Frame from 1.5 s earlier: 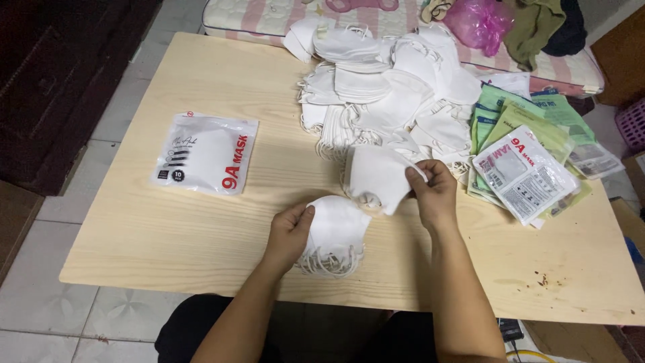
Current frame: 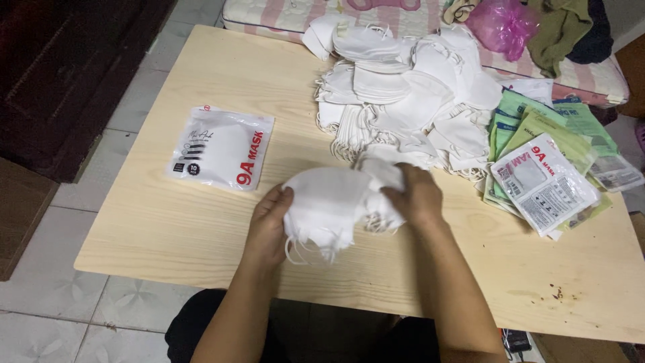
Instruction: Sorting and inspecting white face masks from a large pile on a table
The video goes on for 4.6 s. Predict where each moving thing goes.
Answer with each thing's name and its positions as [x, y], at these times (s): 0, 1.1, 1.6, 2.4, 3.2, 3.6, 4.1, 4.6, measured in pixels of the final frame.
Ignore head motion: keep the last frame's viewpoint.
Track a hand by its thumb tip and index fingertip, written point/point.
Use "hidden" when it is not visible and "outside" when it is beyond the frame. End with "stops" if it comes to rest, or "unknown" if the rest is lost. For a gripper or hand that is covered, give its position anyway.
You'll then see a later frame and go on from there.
stack of white face masks: [383, 192] [415, 177] stops
stack of white face masks: [324, 204] [344, 224] [348, 228] [351, 232] [341, 229] [345, 231] stops
white face mask: hidden [391, 178] [400, 188] [353, 229] hidden hidden hidden hidden
white face mask: hidden hidden hidden hidden [396, 204] [353, 225] [352, 229] hidden
left hand: [290, 187]/[298, 184] [323, 207]/[333, 202] [328, 210]/[338, 205] [333, 210]/[342, 202] [324, 208]/[332, 200] [327, 207]/[335, 197] stops
right hand: [385, 192]/[396, 164] [397, 186]/[405, 171] [412, 184]/[423, 177] [375, 196]/[379, 190] [408, 194]/[413, 180] [362, 211]/[365, 198] [400, 194]/[410, 178] [404, 189]/[413, 185]

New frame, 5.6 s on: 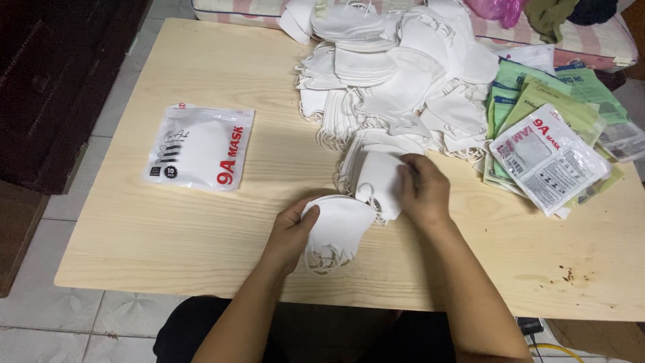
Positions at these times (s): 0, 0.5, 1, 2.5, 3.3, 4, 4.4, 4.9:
white face mask: [383, 182] [370, 216] [340, 222] hidden hidden hidden hidden hidden
white face mask: hidden hidden hidden [370, 204] [345, 225] hidden hidden hidden
white face mask: hidden hidden hidden hidden [379, 177] [392, 183] [347, 220] [346, 216]
right hand: [404, 168]/[403, 161] [372, 194]/[374, 180] [345, 200]/[351, 193] [384, 186]/[390, 177] [392, 181]/[402, 160] [409, 169]/[424, 154] [355, 200]/[359, 187] [363, 195]/[365, 188]

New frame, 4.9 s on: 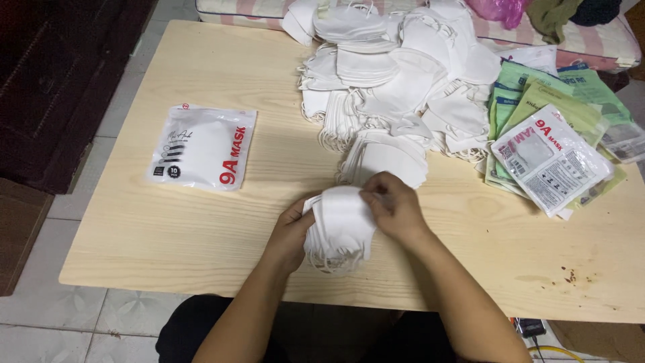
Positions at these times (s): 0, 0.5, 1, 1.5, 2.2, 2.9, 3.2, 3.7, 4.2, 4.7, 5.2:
white face mask: hidden hidden [379, 172] [380, 172] [344, 225] hidden hidden hidden hidden hidden hidden
white face mask: hidden hidden hidden hidden hidden [381, 176] [372, 190] [347, 225] hidden hidden hidden
white face mask: hidden hidden hidden hidden hidden hidden hidden hidden [380, 173] [387, 170] [347, 221]
left hand: [322, 205]/[325, 197] [316, 199]/[323, 200] [325, 216]/[338, 211] [324, 215]/[332, 208] [323, 207]/[328, 207] [319, 206]/[326, 207] [318, 205]/[325, 206] [321, 207]/[328, 207] [326, 211]/[332, 211] [316, 207]/[324, 204] [317, 202]/[331, 201]
right hand: [364, 196]/[366, 189] [358, 206]/[359, 201] [388, 179]/[403, 152] [396, 171]/[399, 166] [373, 182]/[374, 174] [400, 172]/[404, 169] [396, 172]/[401, 166] [378, 184]/[381, 174] [388, 184]/[408, 153] [418, 161]/[423, 158] [361, 201]/[364, 195]

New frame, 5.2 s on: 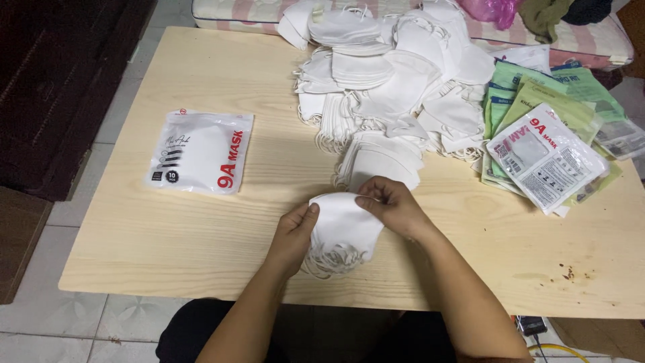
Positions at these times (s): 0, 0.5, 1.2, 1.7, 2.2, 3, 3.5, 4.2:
white face mask: hidden [375, 175] [366, 208] [344, 222] hidden hidden hidden hidden
white face mask: hidden hidden hidden hidden [376, 171] [344, 221] [346, 223] hidden
right hand: [358, 202]/[360, 196] [389, 184]/[398, 163] [376, 189]/[376, 184] [364, 184]/[368, 176] [393, 179]/[400, 157] [359, 198]/[359, 194] [385, 182]/[398, 156] [389, 184]/[398, 166]

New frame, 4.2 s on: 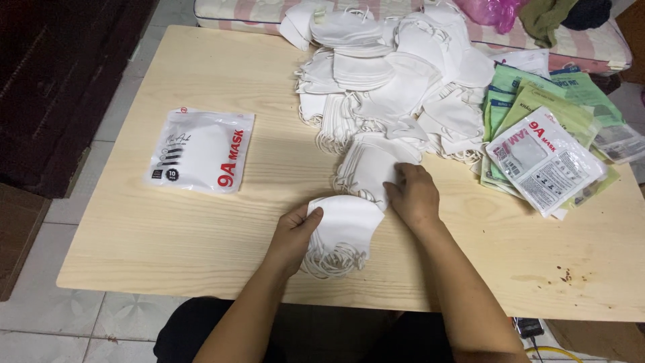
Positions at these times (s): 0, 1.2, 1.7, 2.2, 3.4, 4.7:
stack of white face masks: [343, 230] [339, 232] [343, 231] [342, 232] [343, 235] [333, 247]
white face mask: [377, 171] [341, 224] [345, 225] hidden hidden hidden
white face mask: hidden hidden [375, 172] [388, 177] [347, 226] hidden
white face mask: hidden hidden hidden hidden [367, 176] [335, 215]
left hand: [322, 209]/[329, 207] [327, 211]/[331, 210] [324, 214]/[327, 208] [323, 213]/[327, 208] [323, 221]/[332, 209] [297, 202]/[305, 206]
right hand: [390, 186]/[399, 168] [363, 221]/[362, 217] [384, 186]/[388, 173] [402, 189]/[398, 179] [379, 186]/[379, 177] [362, 202]/[360, 191]

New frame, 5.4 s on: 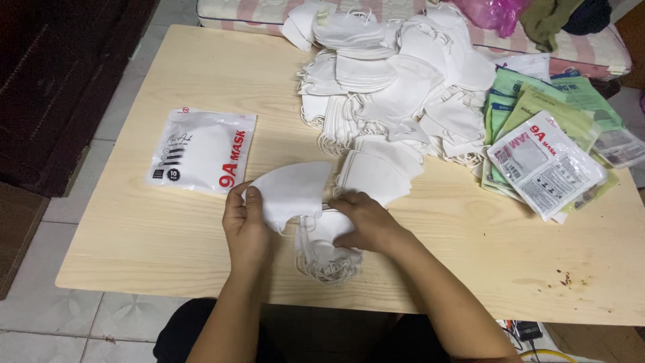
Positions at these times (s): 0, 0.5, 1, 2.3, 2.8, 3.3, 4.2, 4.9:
stack of white face masks: [331, 240] [343, 221] [381, 170] [386, 176] stops
white face mask: [290, 192] [293, 194] [328, 216] [327, 221] [322, 215] [325, 230] [331, 224] [328, 230]
white face mask: hidden hidden hidden [383, 188] [377, 210] [349, 234] [334, 224] hidden
white face mask: hidden hidden hidden hidden hidden hidden [384, 181] [350, 234]
left hand: [244, 191]/[250, 184] [249, 191]/[254, 185] [304, 203]/[310, 194] [308, 204]/[319, 195] [301, 199]/[312, 189] [316, 206]/[328, 199] [307, 205]/[320, 199] [311, 204]/[325, 202]
right hand: [336, 245]/[329, 206] [340, 238]/[336, 209] [391, 174]/[396, 149] [400, 178]/[400, 166] [390, 185]/[391, 179] [346, 210]/[347, 204] [390, 185]/[394, 173] [344, 216]/[342, 207]

